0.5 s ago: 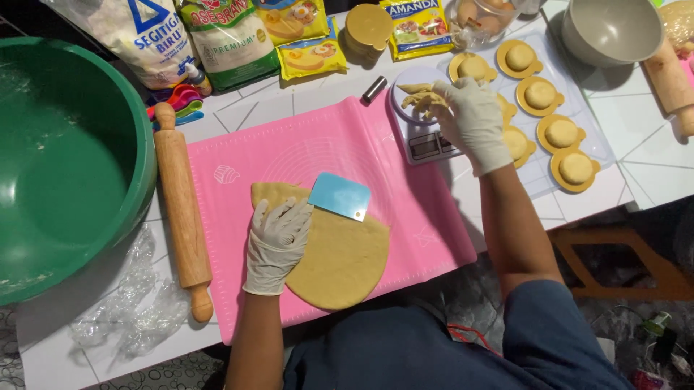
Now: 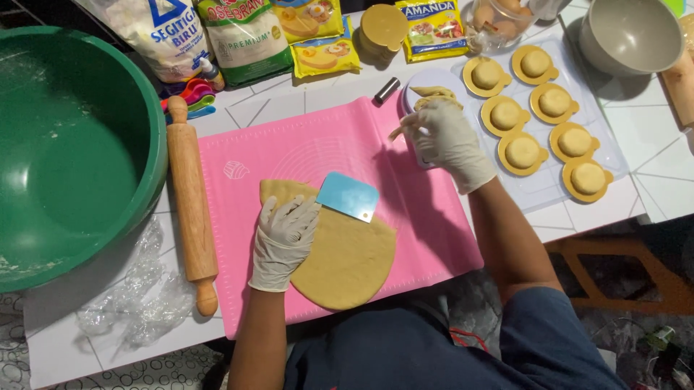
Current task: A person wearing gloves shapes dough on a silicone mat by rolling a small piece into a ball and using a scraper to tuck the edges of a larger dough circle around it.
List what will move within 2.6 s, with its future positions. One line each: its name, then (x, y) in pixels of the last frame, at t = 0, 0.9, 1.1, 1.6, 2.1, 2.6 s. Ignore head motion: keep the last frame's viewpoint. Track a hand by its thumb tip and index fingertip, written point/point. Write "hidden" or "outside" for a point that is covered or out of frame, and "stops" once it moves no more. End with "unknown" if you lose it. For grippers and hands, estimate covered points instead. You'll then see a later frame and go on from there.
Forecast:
blue plastic dough scraper: (348, 196) (355, 154) (342, 167) (344, 195) stops
small strip of dough: (398, 132) (371, 156) (364, 161) (365, 152) hidden hidden
right hand: (406, 131)/(405, 126) (375, 173)/(359, 138) (364, 187)/(345, 170) (368, 161)/(372, 158) (447, 93)/(448, 89) (373, 233)/(363, 232)

